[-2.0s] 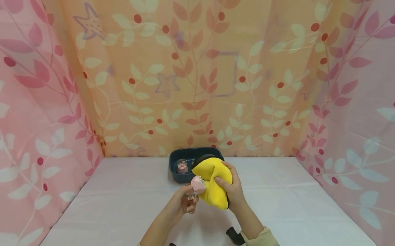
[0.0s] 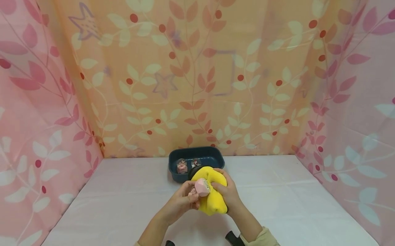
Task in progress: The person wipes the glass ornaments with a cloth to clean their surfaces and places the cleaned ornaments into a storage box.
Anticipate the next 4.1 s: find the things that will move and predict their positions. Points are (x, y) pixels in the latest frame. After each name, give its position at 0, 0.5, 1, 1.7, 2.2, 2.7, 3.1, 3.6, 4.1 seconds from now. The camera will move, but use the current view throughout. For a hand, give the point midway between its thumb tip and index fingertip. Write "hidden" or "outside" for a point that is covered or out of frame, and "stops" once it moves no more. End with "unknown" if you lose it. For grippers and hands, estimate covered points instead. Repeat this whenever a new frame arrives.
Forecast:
yellow cloth with dark trim: (210, 189) (224, 186) (234, 190) (241, 192) (241, 193) (239, 195) (239, 195) (239, 194) (227, 190)
glass ornament with pink base: (199, 189) (194, 181) (197, 175) (205, 164) (209, 162) (211, 163) stops
left hand: (198, 190) (191, 177) (194, 169) (203, 162) (209, 162) (210, 163) (211, 162) (207, 162) (194, 161)
right hand: (212, 177) (228, 174) (238, 178) (244, 180) (244, 181) (242, 182) (242, 183) (243, 182) (229, 177)

